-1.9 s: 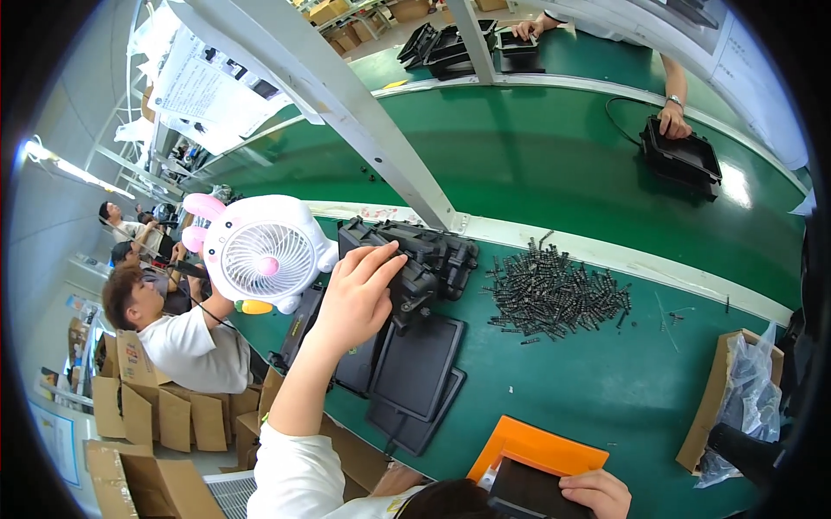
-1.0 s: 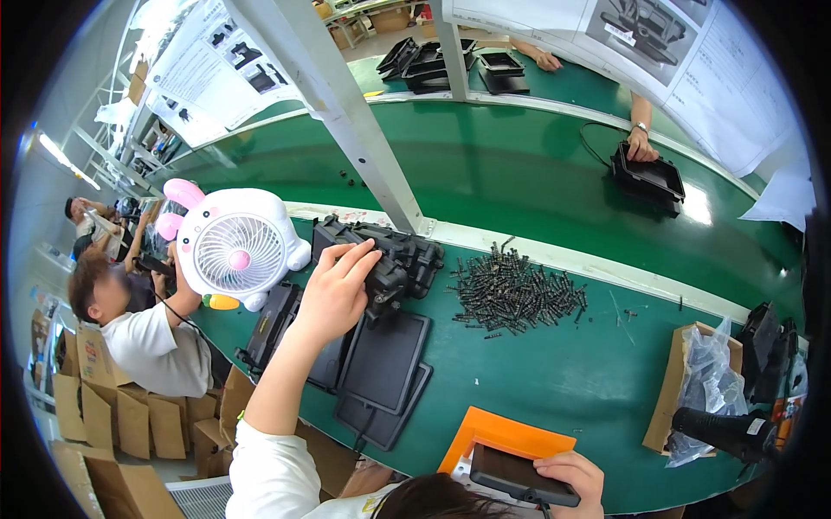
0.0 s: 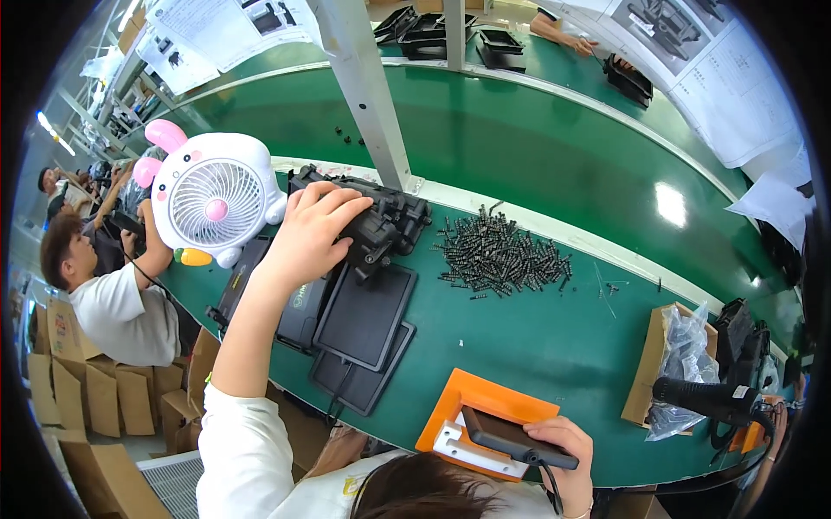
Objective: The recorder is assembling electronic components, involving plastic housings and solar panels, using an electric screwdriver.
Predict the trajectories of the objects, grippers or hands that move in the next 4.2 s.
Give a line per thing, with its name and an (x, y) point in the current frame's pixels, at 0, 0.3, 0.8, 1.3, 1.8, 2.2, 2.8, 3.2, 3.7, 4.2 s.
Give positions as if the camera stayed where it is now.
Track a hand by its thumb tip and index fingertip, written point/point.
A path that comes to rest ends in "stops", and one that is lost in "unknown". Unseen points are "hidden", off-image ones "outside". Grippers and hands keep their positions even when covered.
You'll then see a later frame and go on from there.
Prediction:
black solar panel with cable: (514, 439) (512, 440) (526, 430) (510, 442) (510, 442) (487, 467) (521, 433) (525, 438) (515, 448) (511, 448)
black plastic housing: (353, 223) (339, 242) (304, 272) (407, 415) (498, 440) (554, 459) (490, 495) (519, 499) (470, 507) (492, 483)
left hand: (340, 242)/(366, 202) (333, 259)/(355, 223) (286, 300)/(265, 274) (417, 452)/(390, 412) (507, 469)/(504, 468) (443, 479)/(444, 483) (492, 405)/(511, 401) (491, 416)/(504, 417) (478, 433)/(489, 428) (472, 449)/(488, 441)
right hand: (530, 457)/(534, 433) (530, 457)/(532, 434) (540, 446)/(556, 411) outside/(531, 469) (501, 468)/(569, 409) (587, 469)/(611, 439) (511, 509)/(530, 500) (548, 501)/(581, 496) outside/(502, 516) (542, 487)/(547, 462)

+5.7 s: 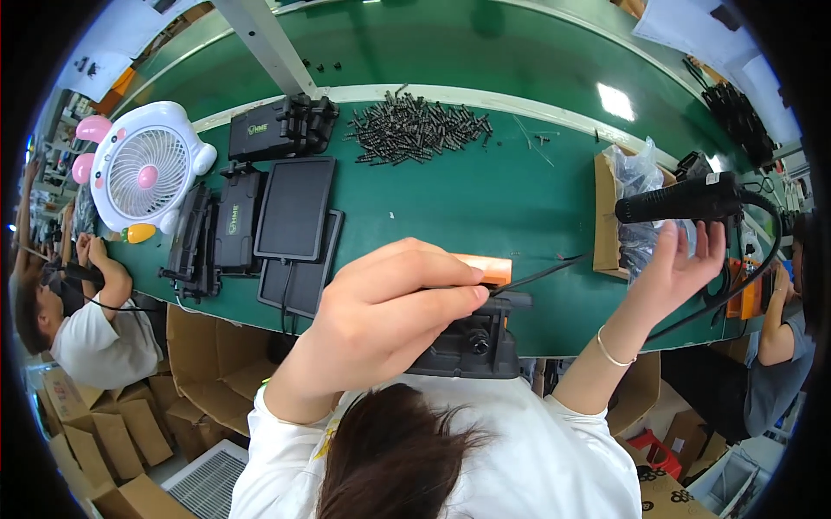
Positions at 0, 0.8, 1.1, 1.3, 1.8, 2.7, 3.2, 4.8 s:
black solar panel with cable: (500, 300) (471, 290) (474, 292) (473, 294) (477, 293) (483, 290) (486, 291) (460, 267)
black plastic housing: (467, 345) (464, 338) (476, 342) (479, 343) (485, 342) (496, 341) (502, 339) (458, 306)
black electric screwdriver: (680, 201) (711, 231) (685, 282) (672, 277) (660, 277) (609, 190) (577, 192) (716, 277)
left hand: (470, 302)/(480, 297) (466, 313)/(504, 257) (463, 306)/(496, 261) (463, 303)/(497, 280) unknown
right hand: (671, 223)/(711, 221) (763, 256)/(767, 173) unknown

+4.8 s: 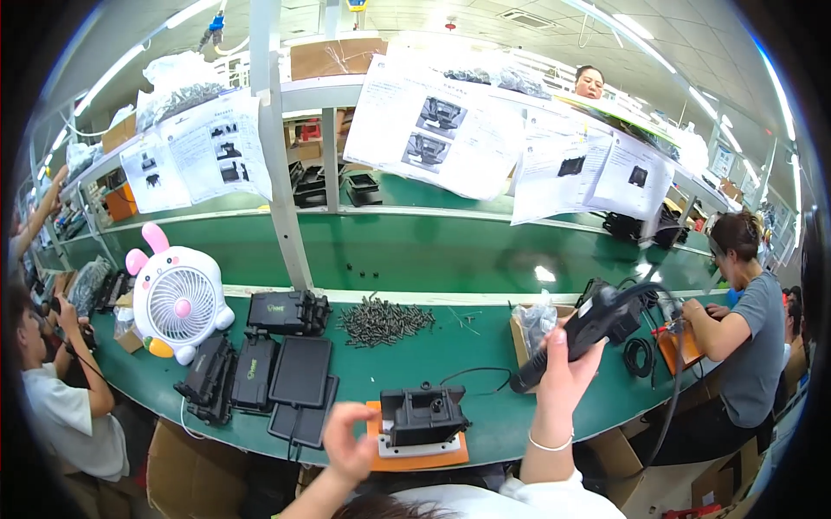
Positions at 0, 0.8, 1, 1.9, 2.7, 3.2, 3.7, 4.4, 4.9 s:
black solar panel with cable: (422, 393) (479, 423) (471, 419) (377, 357) (392, 234) (346, 237) (346, 237) (346, 237) hidden
black plastic housing: (425, 418) (405, 478) (402, 480) (391, 338) (369, 230) (343, 252) (343, 252) (343, 252) hidden
black electric screwdriver: (578, 335) (554, 302) stops
black solar panel with cable: (301, 371) (301, 371) (301, 371) (301, 371) (301, 371) (301, 371) (424, 353) (408, 393) (408, 393)
black plastic housing: (255, 371) (255, 371) (255, 371) (255, 371) (255, 371) (255, 371) (255, 371) (325, 418) (441, 438)
left hand: (369, 427)/(369, 409) (362, 464)/(371, 454) (343, 465)/(358, 452) (360, 348)/(359, 305) (267, 427)/(265, 428) (295, 449)/(287, 454) (281, 376)/(274, 362) (300, 464)/(321, 415) (366, 396)/(374, 377)
right hand: (561, 330)/(577, 313) (503, 381)/(493, 386) (486, 376)/(473, 387) (472, 362)/(427, 356) (418, 238)/(396, 260) (329, 357)/(316, 334) (464, 358)/(459, 341) (439, 456)/(443, 422) (471, 442)/(473, 406)

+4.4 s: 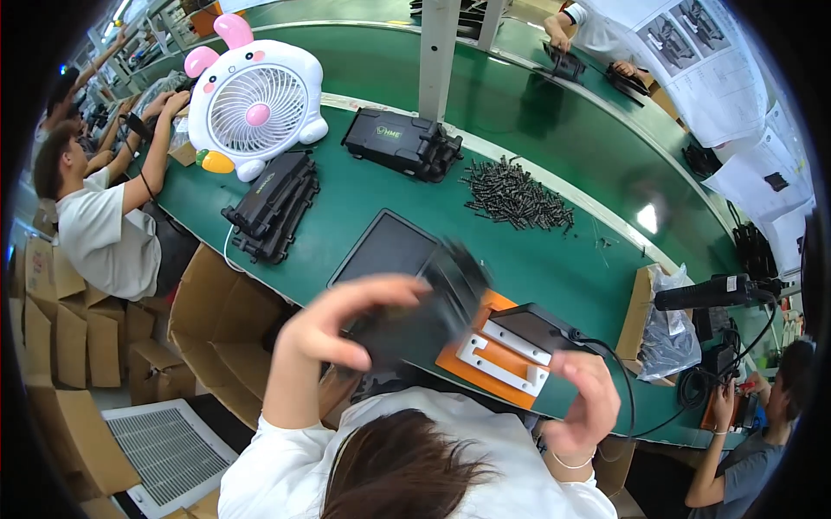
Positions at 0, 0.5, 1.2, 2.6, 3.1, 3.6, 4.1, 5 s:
black electric screwdriver: (708, 293) (708, 293) (708, 293) (708, 293) (709, 300) (712, 327) (684, 306) (680, 291)
black solar panel with cable: (539, 330) (539, 330) (543, 335) hidden (569, 343) (555, 339) (557, 342) (560, 346)
black plastic housing: (418, 311) (540, 391) (533, 374) (564, 389) (550, 375) (537, 379) (547, 380) (556, 381)
left hand: (362, 369)/(411, 301) (484, 301)/(502, 279) (523, 322)/(535, 329) (558, 356)/(580, 339) (534, 349)/(578, 314) (539, 350)/(573, 303) (552, 353)/(573, 312) (552, 359)/(578, 311)
right hand: (532, 420)/(555, 377) (561, 407)/(603, 386) (567, 390)/(580, 340) (539, 397)/(584, 347) (694, 290)/(710, 290) (778, 347)/(787, 256) (754, 329)/(764, 221) (719, 340)/(737, 245)

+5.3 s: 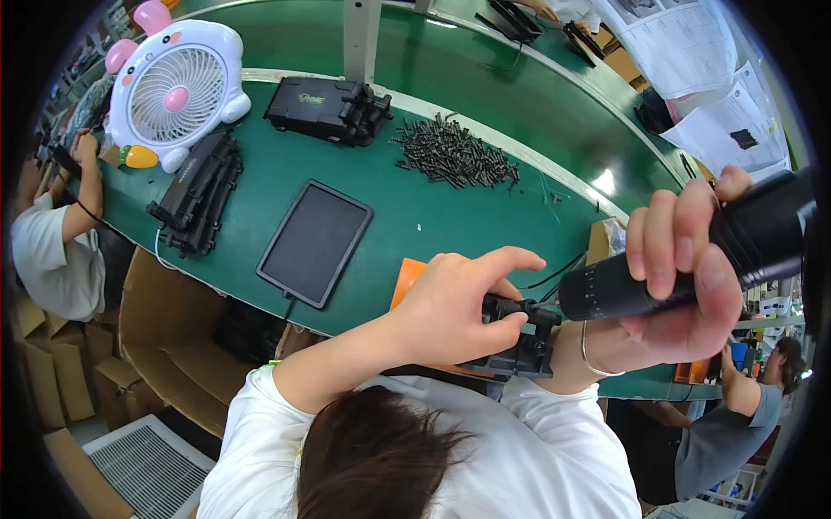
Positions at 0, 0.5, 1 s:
black electric screwdriver: (682, 259) (687, 294) (679, 321)
black solar panel with cable: (517, 309) (509, 285) (473, 292)
black plastic housing: (513, 350) (497, 346) (494, 332)
left hand: (510, 323)/(533, 266) (526, 300)/(546, 245) (438, 280)/(443, 264)
right hand: (713, 265)/(715, 164) (694, 241)/(702, 229) (680, 287)/(701, 284)

